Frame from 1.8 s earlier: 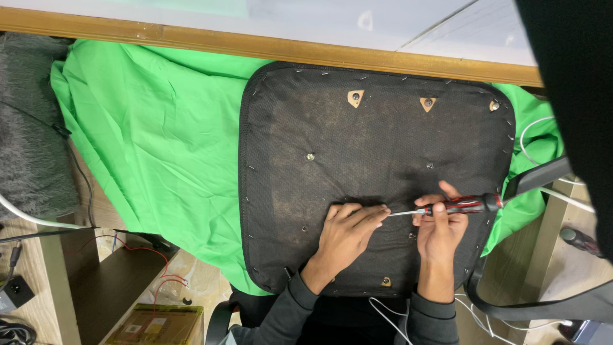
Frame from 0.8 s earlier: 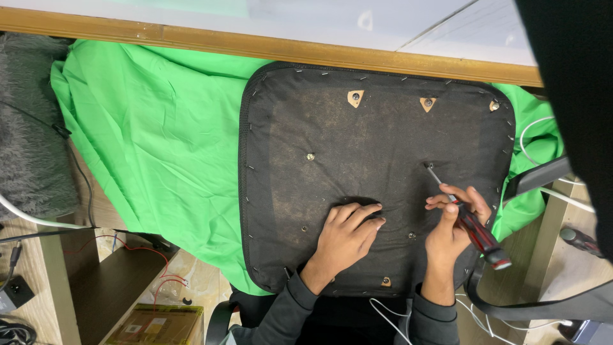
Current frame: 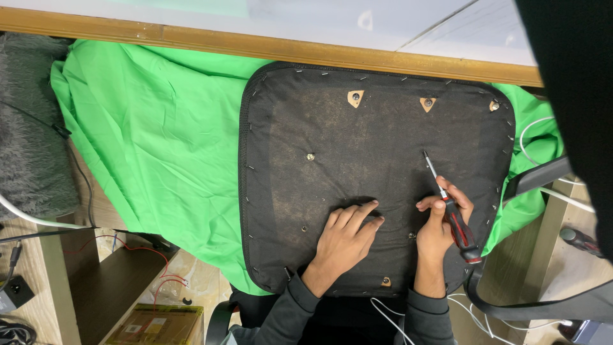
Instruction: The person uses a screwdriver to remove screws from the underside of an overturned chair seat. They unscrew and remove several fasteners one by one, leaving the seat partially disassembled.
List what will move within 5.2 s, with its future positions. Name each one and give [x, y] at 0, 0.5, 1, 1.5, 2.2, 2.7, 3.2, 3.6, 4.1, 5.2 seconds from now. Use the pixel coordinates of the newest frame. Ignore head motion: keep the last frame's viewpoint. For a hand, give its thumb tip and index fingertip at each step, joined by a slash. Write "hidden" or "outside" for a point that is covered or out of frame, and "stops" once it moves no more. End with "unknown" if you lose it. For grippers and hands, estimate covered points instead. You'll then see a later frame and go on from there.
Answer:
red and black screwdriver: [454, 214] [496, 249] [467, 256] [460, 262] [427, 234] [364, 218] [408, 218] [480, 222] [486, 221] [490, 210]
left hand: [376, 231]/[380, 219] [378, 230]/[381, 220] [400, 240]/[401, 224] [404, 234]/[411, 225] [347, 186]/[335, 167] [334, 182]/[337, 168] [342, 182]/[339, 167] [387, 204]/[380, 174] [401, 217]/[398, 184] [398, 217]/[396, 189]
right hand: [440, 200]/[453, 188] [480, 233]/[485, 222] [448, 244]/[456, 229] [430, 245]/[436, 233] [405, 226]/[410, 204] [345, 226]/[348, 192] [386, 217]/[394, 201] [462, 207]/[474, 199] [462, 203]/[474, 194] [472, 199]/[480, 181]

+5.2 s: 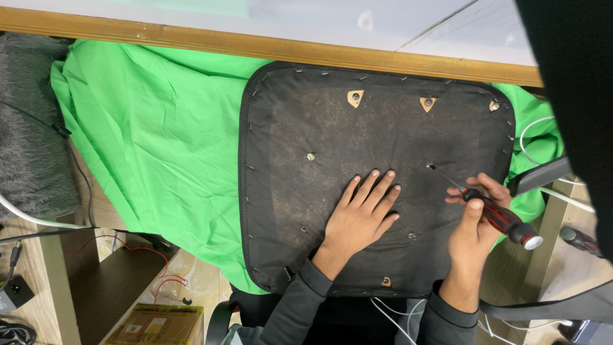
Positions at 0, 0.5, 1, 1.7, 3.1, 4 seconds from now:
red and black screwdriver: [490, 211] [491, 208] [488, 212] [483, 217] [475, 224] [472, 224]
right hand: [472, 200]/[481, 182] [469, 204]/[533, 202] [472, 210]/[504, 204] [487, 226]/[494, 211] [466, 199]/[470, 197] [459, 202]/[463, 197]

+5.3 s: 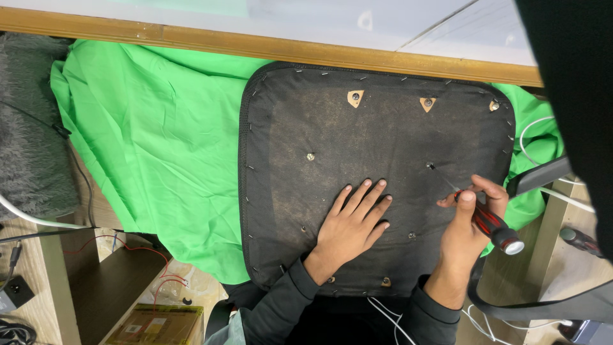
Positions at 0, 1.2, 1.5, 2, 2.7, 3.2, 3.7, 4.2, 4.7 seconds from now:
red and black screwdriver: [482, 216] [494, 196] [498, 189] [494, 196] [492, 197] [500, 193] [499, 190] [497, 205] [500, 208]
left hand: [388, 225]/[387, 199] [426, 201]/[422, 183] [424, 203]/[422, 193] [424, 206]/[421, 194] [424, 208]/[422, 194] [422, 206]/[420, 194] [428, 209]/[424, 185] stops
right hand: [465, 189]/[472, 183] [468, 187]/[507, 179] [480, 188]/[516, 180] [473, 190]/[499, 187] [478, 195]/[507, 192] [498, 201]/[525, 188] [490, 194]/[532, 189] [483, 195]/[505, 191] [495, 195]/[503, 195]

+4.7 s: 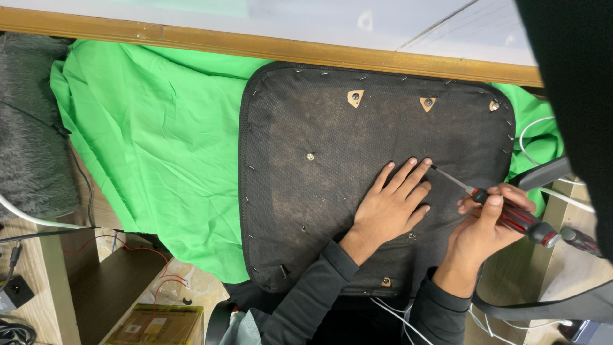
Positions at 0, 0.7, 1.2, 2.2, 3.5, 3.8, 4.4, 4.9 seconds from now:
red and black screwdriver: [500, 208] [499, 198] [504, 192] [492, 200] [496, 182] [492, 189] [497, 196] [501, 190]
left hand: [428, 209]/[425, 185] [429, 207]/[426, 184] [429, 206]/[426, 184] [428, 207]/[426, 185] [429, 206]/[425, 184] [430, 207]/[425, 184] [427, 201]/[423, 186] [418, 189]/[427, 183]
right hand: [494, 195]/[503, 195] [485, 195]/[517, 184] [495, 194]/[534, 187] [471, 191]/[502, 192] [478, 181]/[509, 175] [475, 190]/[496, 179] [479, 191]/[510, 186] [488, 197]/[525, 182]

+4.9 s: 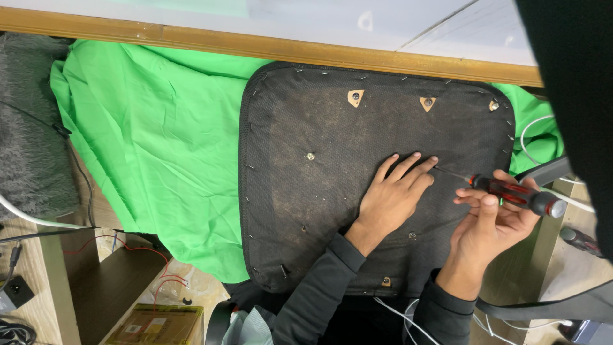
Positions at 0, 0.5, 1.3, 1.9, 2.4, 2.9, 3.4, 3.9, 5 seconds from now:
red and black screwdriver: [501, 190] [491, 194] [496, 190] [495, 195] [502, 195] [508, 197] [498, 195] [487, 198] [472, 190]
left hand: [417, 188]/[426, 182] [423, 178]/[439, 157] [433, 171]/[433, 159] [432, 171]/[433, 159] [422, 173]/[434, 158] [423, 171]/[435, 161] [423, 174]/[436, 162] [432, 171]/[428, 157] [432, 169]/[430, 156]
right hand: [488, 196]/[525, 181] [472, 193]/[508, 180] [481, 197]/[512, 184] [478, 190]/[504, 187] [489, 192]/[514, 187] [500, 197]/[520, 193] [510, 196]/[525, 188] [483, 193]/[511, 189] [460, 189]/[490, 185]

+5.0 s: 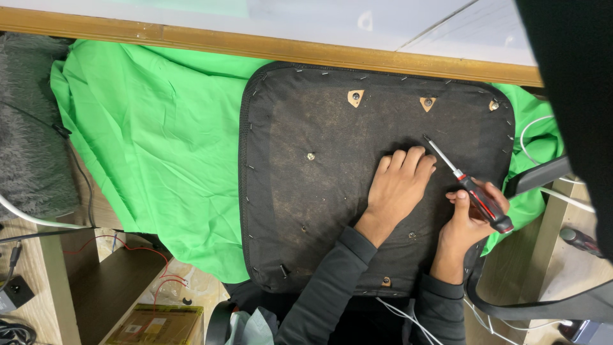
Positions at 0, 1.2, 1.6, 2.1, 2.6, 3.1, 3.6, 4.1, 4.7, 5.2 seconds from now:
red and black screwdriver: [472, 190] [448, 174] [446, 172] [448, 173] [464, 172] [455, 170] [446, 170] [456, 176] [453, 178] [452, 175]
right hand: [460, 189]/[490, 185] [436, 185]/[457, 177] [433, 184]/[456, 174] [438, 185]/[457, 177] [460, 184]/[478, 176] [444, 183]/[466, 175] [435, 187]/[457, 178] [449, 190]/[469, 183] [448, 190]/[467, 184] [445, 188]/[464, 182]

